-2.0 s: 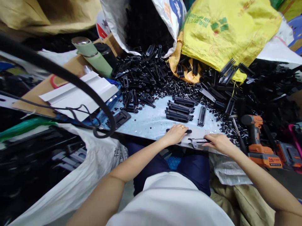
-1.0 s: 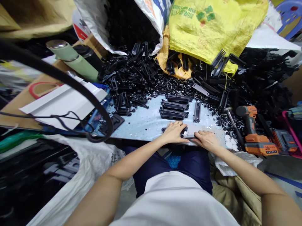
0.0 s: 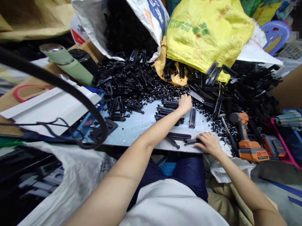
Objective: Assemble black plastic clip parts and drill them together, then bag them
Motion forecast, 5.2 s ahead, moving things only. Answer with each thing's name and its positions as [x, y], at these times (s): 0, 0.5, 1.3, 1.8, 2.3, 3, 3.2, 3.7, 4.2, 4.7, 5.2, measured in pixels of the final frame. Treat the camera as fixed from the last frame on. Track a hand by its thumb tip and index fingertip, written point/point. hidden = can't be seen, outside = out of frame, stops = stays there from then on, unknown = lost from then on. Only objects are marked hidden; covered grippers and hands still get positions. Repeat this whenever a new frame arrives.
black plastic clip body with hinged lever: [178, 136] [178, 136] [177, 134] [178, 134] [182, 137] [172, 142] [173, 143] [173, 172] [174, 148] [165, 129] [165, 129]
black plastic clip arm: [195, 141] [197, 141] [192, 140] [195, 139] [196, 142] [188, 144] [192, 142] [196, 174] [187, 155] hidden hidden
left hand: [188, 101]/[189, 100] [191, 99]/[189, 98] [168, 132]/[163, 136] [169, 132]/[165, 130] [187, 142]/[178, 138] [172, 137]/[164, 141] [174, 137]/[167, 141] [172, 165]/[170, 159] [181, 163]/[184, 148] [165, 88]/[161, 82] [144, 17]/[141, 20]
right hand: [195, 142]/[196, 138] [203, 112]/[201, 112] [189, 135]/[189, 136] [188, 136]/[187, 136] [194, 146]/[203, 143] [177, 147]/[186, 140] [175, 151]/[177, 140] [198, 173]/[198, 164] [180, 136]/[177, 130] [196, 129]/[200, 122] unknown

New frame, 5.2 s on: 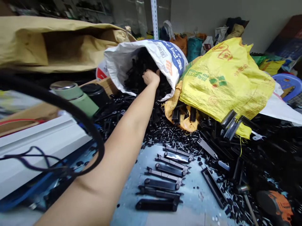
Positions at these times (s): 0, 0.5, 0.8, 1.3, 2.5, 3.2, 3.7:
long black plastic clip channel: [214, 188] [214, 188] [214, 188] [214, 188] [192, 216] outside [168, 221]
short black plastic clip lever: hidden [153, 81] outside outside [160, 219] outside [157, 219]
left hand: [163, 67]/[160, 69] [159, 88]/[157, 91] outside/[177, 221] outside outside/[166, 211] outside [157, 217]/[160, 200]

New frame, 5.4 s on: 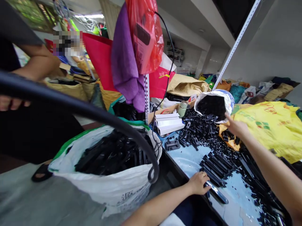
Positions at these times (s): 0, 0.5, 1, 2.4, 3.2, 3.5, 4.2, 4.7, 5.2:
short black plastic clip lever: [208, 196] [207, 194] [204, 193] [205, 200] [204, 199] [204, 200] [205, 202] [205, 199] [205, 199]
right hand: [224, 122]/[231, 114] [233, 212]/[230, 197] unknown

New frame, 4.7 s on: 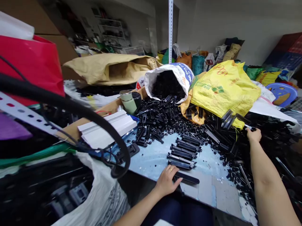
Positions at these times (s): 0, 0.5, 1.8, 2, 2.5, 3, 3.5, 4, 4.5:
long black plastic clip channel: [185, 178] [186, 177] [183, 184] [184, 183] [184, 183] [184, 183] [184, 183] [183, 183] [185, 181]
black plastic clip arm: hidden [274, 122] [219, 196] [218, 196] [219, 195] [219, 189] stops
left hand: [180, 178]/[180, 171] [181, 177]/[180, 171] [183, 184]/[182, 177] [182, 185]/[182, 178] [183, 186]/[183, 179] [183, 186]/[182, 178] [183, 186]/[182, 178] [182, 186]/[181, 178] [184, 183]/[183, 178]

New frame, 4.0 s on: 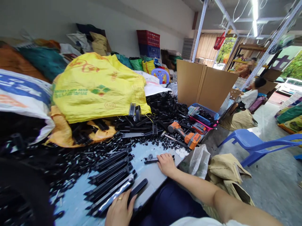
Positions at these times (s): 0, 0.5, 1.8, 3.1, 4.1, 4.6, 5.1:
long black plastic clip channel: [135, 191] [136, 188] [135, 192] [133, 193] [133, 185] stops
black plastic clip arm: [157, 160] [157, 160] [157, 160] [157, 160] [151, 158] stops
left hand: [135, 195]/[132, 191] [133, 192]/[132, 188] [134, 196]/[131, 192] [130, 197]/[130, 193] [137, 184]/[136, 180] stops
right hand: [157, 163]/[156, 157] [152, 118]/[151, 120] [156, 165]/[155, 158] [157, 165]/[156, 158] [157, 158]/[158, 151] stops

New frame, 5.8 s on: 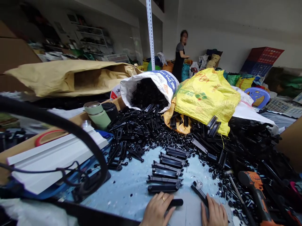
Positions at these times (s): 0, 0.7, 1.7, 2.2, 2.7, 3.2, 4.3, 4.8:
long black plastic clip channel: [171, 203] [171, 200] [171, 199] [169, 193] [168, 198] [161, 202] [161, 206] [176, 210]
short black plastic clip lever: hidden hidden hidden [163, 215] hidden hidden hidden [166, 224]
black plastic clip arm: [202, 195] [201, 195] [202, 195] [202, 194] [202, 193] [184, 223] [186, 221] outside
left hand: [172, 207]/[174, 197] [173, 205]/[175, 196] [172, 203]/[175, 195] [169, 201]/[172, 195] [168, 203]/[170, 199] [176, 210]/[176, 197] outside/[179, 207] [193, 167]/[193, 169]
right hand: [201, 204]/[205, 194] [202, 204]/[205, 193] [203, 204]/[205, 194] [204, 203]/[206, 193] [205, 196]/[208, 197] outside/[189, 221] [186, 225]/[191, 217] [203, 192]/[203, 188]

